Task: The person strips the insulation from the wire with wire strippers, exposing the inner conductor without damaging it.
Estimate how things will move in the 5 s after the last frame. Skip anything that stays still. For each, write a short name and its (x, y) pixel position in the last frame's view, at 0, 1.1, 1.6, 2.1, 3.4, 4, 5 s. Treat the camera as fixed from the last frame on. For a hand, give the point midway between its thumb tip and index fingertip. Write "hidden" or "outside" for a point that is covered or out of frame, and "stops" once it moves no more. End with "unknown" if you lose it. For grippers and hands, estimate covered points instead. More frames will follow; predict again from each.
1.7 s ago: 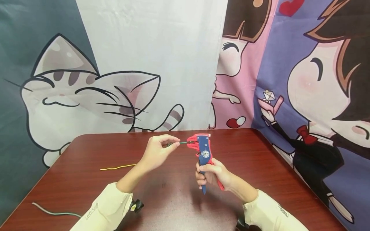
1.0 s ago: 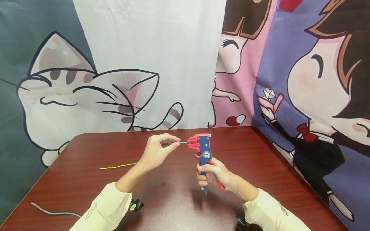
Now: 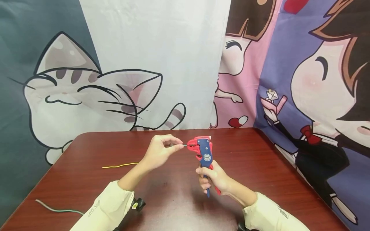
green wire: (168, 146) (164, 147) (164, 145) (164, 142) (163, 147) (163, 146) (158, 143)
left hand: (183, 146) (178, 148) (177, 147) (175, 143) (177, 148) (176, 147) (170, 144)

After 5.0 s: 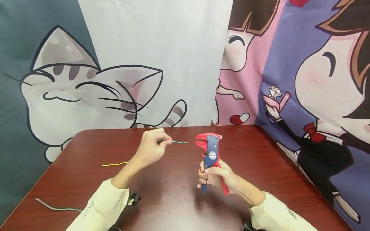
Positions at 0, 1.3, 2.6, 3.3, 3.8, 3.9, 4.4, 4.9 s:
red and blue wire stripper: (212, 157) (207, 163) (211, 163) (212, 160) (212, 160) (206, 166) (213, 162) (212, 165)
green wire: (159, 141) (163, 147) (160, 154) (157, 154) (157, 157) (152, 149) (159, 152) (170, 153)
left hand: (171, 143) (176, 147) (173, 153) (169, 153) (167, 151) (165, 148) (174, 153) (184, 155)

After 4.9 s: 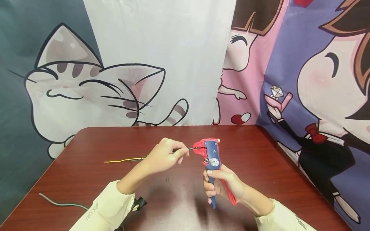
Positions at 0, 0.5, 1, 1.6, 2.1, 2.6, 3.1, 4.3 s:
green wire: (172, 151) (168, 151) (166, 154) (159, 152) (157, 154) (158, 155) (154, 148) (157, 152)
left hand: (186, 153) (177, 152) (179, 156) (165, 154) (164, 157) (163, 159) (159, 151) (171, 155)

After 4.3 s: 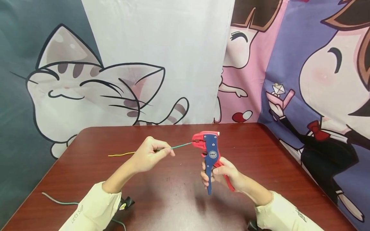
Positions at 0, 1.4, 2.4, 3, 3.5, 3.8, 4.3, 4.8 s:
red and blue wire stripper: (212, 156) (210, 163) (210, 162) (214, 168) (208, 167) (209, 160) (211, 154) (208, 158)
right hand: (208, 171) (204, 182) (204, 176) (208, 181) (201, 169) (206, 173) (204, 168) (206, 174)

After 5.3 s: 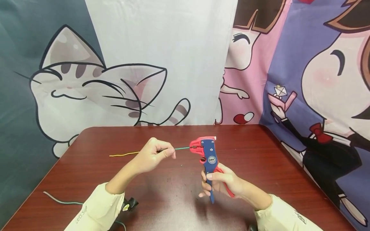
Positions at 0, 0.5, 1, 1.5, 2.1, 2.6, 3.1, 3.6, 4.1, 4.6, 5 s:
red and blue wire stripper: (212, 161) (211, 163) (214, 160) (219, 159) (225, 158) (220, 161) (218, 162) (219, 149) (223, 142) (230, 155) (227, 157)
green wire: (158, 151) (168, 153) (164, 158) (135, 144) (151, 158) (149, 167) (149, 161) stops
green wire: (81, 203) (81, 203) (81, 203) (81, 203) (81, 203) (81, 203) (81, 203) (77, 204) (100, 196) (119, 189) (129, 181)
left hand: (173, 155) (181, 152) (175, 157) (146, 144) (169, 164) (166, 169) (146, 199) (129, 221) (130, 217) (151, 175) (156, 165)

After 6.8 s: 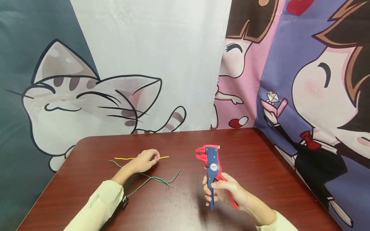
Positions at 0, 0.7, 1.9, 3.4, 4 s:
red and blue wire stripper: (213, 169) (212, 171) (207, 172) (207, 174) (205, 179)
yellow wire: (142, 158) (153, 158) (164, 164) (165, 164) (162, 163)
left hand: (157, 160) (168, 158) (180, 163) (181, 164) (176, 164)
right hand: (208, 184) (207, 188) (201, 192) stops

